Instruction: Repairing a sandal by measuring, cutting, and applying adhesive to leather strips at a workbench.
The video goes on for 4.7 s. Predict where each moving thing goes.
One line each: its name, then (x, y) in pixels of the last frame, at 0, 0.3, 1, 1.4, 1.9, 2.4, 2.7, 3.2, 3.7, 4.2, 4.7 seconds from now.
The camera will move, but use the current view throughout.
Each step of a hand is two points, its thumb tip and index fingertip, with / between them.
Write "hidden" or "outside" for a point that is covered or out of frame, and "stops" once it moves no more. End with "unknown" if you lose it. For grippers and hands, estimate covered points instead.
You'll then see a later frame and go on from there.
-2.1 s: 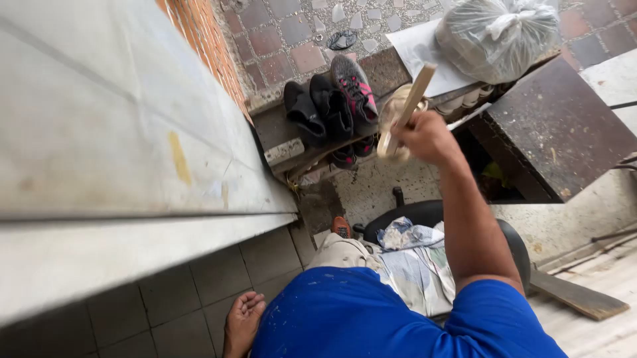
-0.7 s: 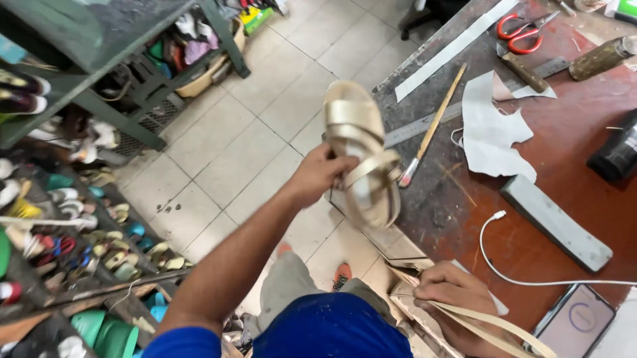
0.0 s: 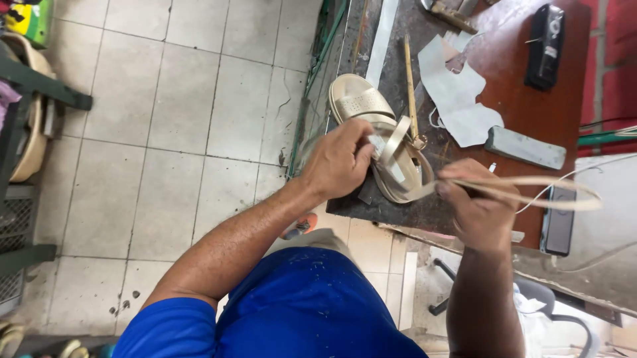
beige leather strap: (523, 189) (463, 112) (440, 110) (435, 127) (434, 140) (436, 147) (437, 142) (423, 118) (411, 135) (392, 173) (401, 184)
left hand: (368, 146)/(369, 138) (379, 150)/(387, 147) (392, 164)/(394, 148) (386, 168)/(405, 141) (385, 170)/(407, 148) (385, 172)/(397, 155) (382, 172)/(393, 160) (387, 167)/(393, 163) (379, 170)/(386, 162) stops
right hand: (444, 187)/(445, 177) (410, 145)/(409, 138) (400, 136)/(406, 128) (419, 126)/(428, 110) (461, 122)/(485, 106) (472, 128)/(513, 105) (469, 117)/(497, 103) (440, 82)/(459, 66) (422, 104)/(481, 50) (383, 168)/(460, 116) (401, 187)/(509, 162)

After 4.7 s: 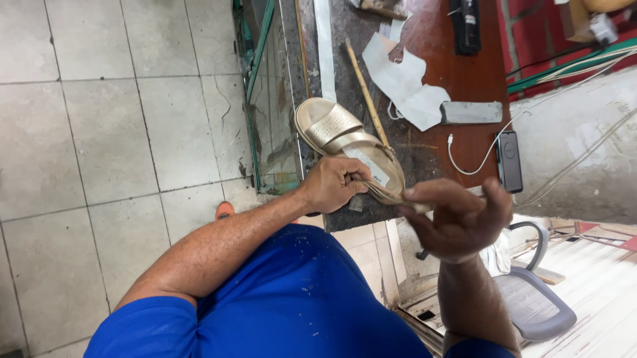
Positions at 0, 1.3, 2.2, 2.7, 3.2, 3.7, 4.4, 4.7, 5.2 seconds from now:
beige leather strap: (398, 200) (388, 147) (108, 124) (70, 41) outside outside outside outside outside
left hand: (366, 183)/(371, 178) (342, 177)/(345, 179) (43, 81)/(41, 70) outside outside outside outside outside outside
right hand: (405, 209)/(500, 181) (433, 105)/(458, 103) (158, 171)/(169, 161) (126, 99)/(134, 86) outside outside outside outside outside

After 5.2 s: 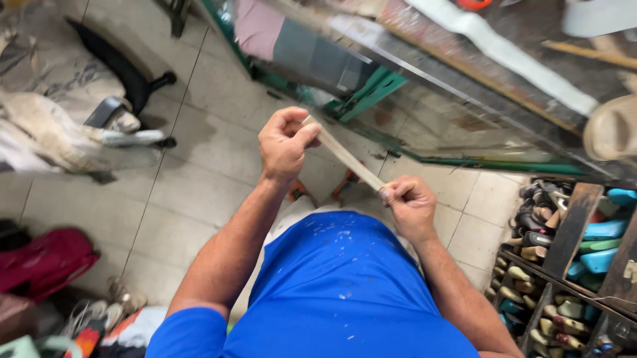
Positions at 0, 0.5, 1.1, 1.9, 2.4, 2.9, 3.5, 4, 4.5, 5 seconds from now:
beige leather strap: (346, 157) (403, 163) (420, 100) (398, 63) (424, 80) (419, 78) (413, 85) (411, 88) (391, 83) (370, 94)
red-handled scissors: (474, 3) (474, 3) (474, 3) (424, 52) (497, 91) (466, 118) (455, 126) (461, 123) (469, 109) (447, 109)
left hand: (313, 125)/(304, 115) (411, 174)/(422, 160) (418, 98)/(417, 79) (395, 64)/(387, 36) (385, 69)/(394, 61) (412, 51)/(386, 18) (402, 42)/(380, 15) (389, 43)/(366, 12) (341, 38)/(319, 15) (321, 65)/(302, 53)
right hand: (383, 188)/(395, 195) (423, 172)/(430, 182) (459, 56)/(465, 49) (402, 75)/(415, 27) (468, 91)/(501, 59) (447, 118)/(469, 102) (436, 125)/(455, 111) (444, 126)/(464, 110) (441, 115)/(475, 84) (422, 114)/(446, 88)

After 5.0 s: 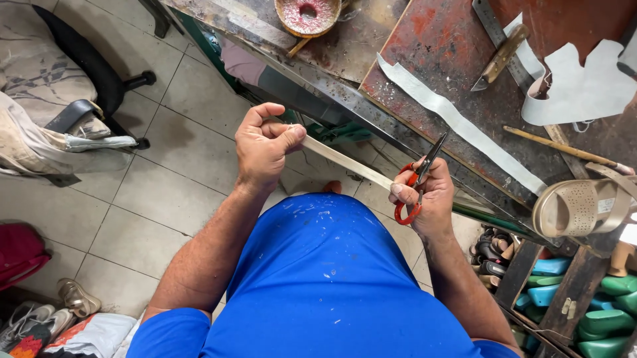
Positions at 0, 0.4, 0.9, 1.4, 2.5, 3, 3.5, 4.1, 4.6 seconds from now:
beige leather strap: (345, 161) (342, 168) (366, 202) (339, 157) (353, 161) (361, 173) (355, 175) (359, 178) (369, 164)
red-handled scissors: (416, 181) (412, 183) (378, 196) (379, 214) (386, 210) (384, 209) (420, 205) (419, 175) (443, 183)
left hand: (300, 127)/(283, 112) (298, 138)/(282, 124) (362, 205)/(369, 195) (342, 148)/(331, 133) (352, 157)/(343, 139) (358, 172)/(348, 157) (351, 176)/(339, 164) (339, 184)/(341, 175) (328, 159)/(328, 153)
right hand: (392, 186)/(416, 165) (389, 189)/(412, 168) (372, 201)/(379, 181) (389, 220)/(357, 204) (392, 210)/(366, 201) (395, 210)/(365, 203) (398, 203)/(402, 192) (391, 173)/(406, 158) (419, 175)/(445, 169)

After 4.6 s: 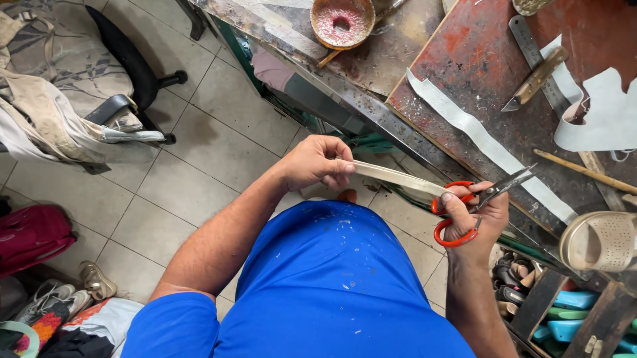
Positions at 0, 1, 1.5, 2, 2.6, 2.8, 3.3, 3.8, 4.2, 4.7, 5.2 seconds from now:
beige leather strap: (395, 178) (393, 168) (414, 210) (440, 229) (466, 206) (479, 188) (461, 183) (452, 187) (444, 187) (437, 169) (426, 173)
red-handled scissors: (471, 204) (432, 213) (443, 226) (459, 246) (495, 220) (525, 209) (498, 199) (488, 203) (479, 202) (446, 217) (426, 210)
left hand: (353, 170)/(353, 164) (384, 133)/(373, 122) (398, 211)/(426, 172) (434, 232)/(441, 224) (464, 205)/(473, 201) (467, 189)/(475, 184) (457, 185)/(464, 178) (448, 189)/(453, 185) (439, 187)/(445, 182) (435, 169)/(434, 170) (430, 170)/(428, 175)
right hand: (445, 194)/(474, 189) (411, 203)/(435, 198) (416, 216)/(438, 205) (438, 230)/(453, 228) (474, 209)/(495, 205) (493, 198)/(522, 190) (467, 188)/(498, 182) (455, 192)/(485, 185) (447, 191)/(477, 184) (428, 201)/(436, 185) (410, 201)/(407, 196)

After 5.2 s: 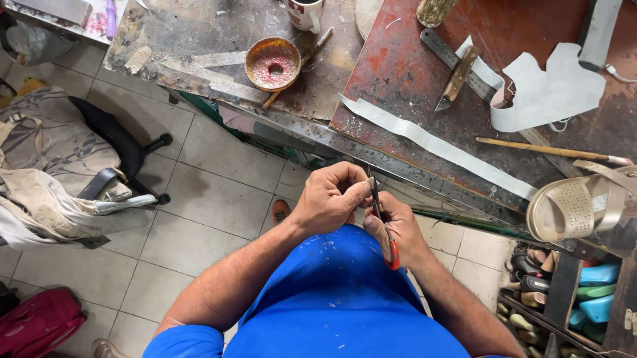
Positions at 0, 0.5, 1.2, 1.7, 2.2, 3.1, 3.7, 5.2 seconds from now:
beige leather strap: (367, 186) (366, 188) (364, 192) (366, 195) (362, 196) (362, 197) (361, 197) (303, 165)
red-handled scissors: (382, 219) (379, 221) (377, 226) (378, 227) (377, 226) (373, 225) (378, 224) (403, 95)
left hand: (370, 183)/(370, 188) (366, 186)/(367, 192) (367, 193)/(366, 200) (366, 197)/(366, 202) (362, 196)/(362, 201) (365, 197)/(364, 204) (361, 197)/(359, 203) (299, 148)/(300, 146)
right hand: (364, 214)/(364, 209) (360, 218)/(362, 214) (352, 224)/(361, 225) (353, 216)/(360, 225) (354, 218)/(363, 228) (350, 223)/(356, 221) (352, 218)/(357, 218) (302, 182)/(302, 168)

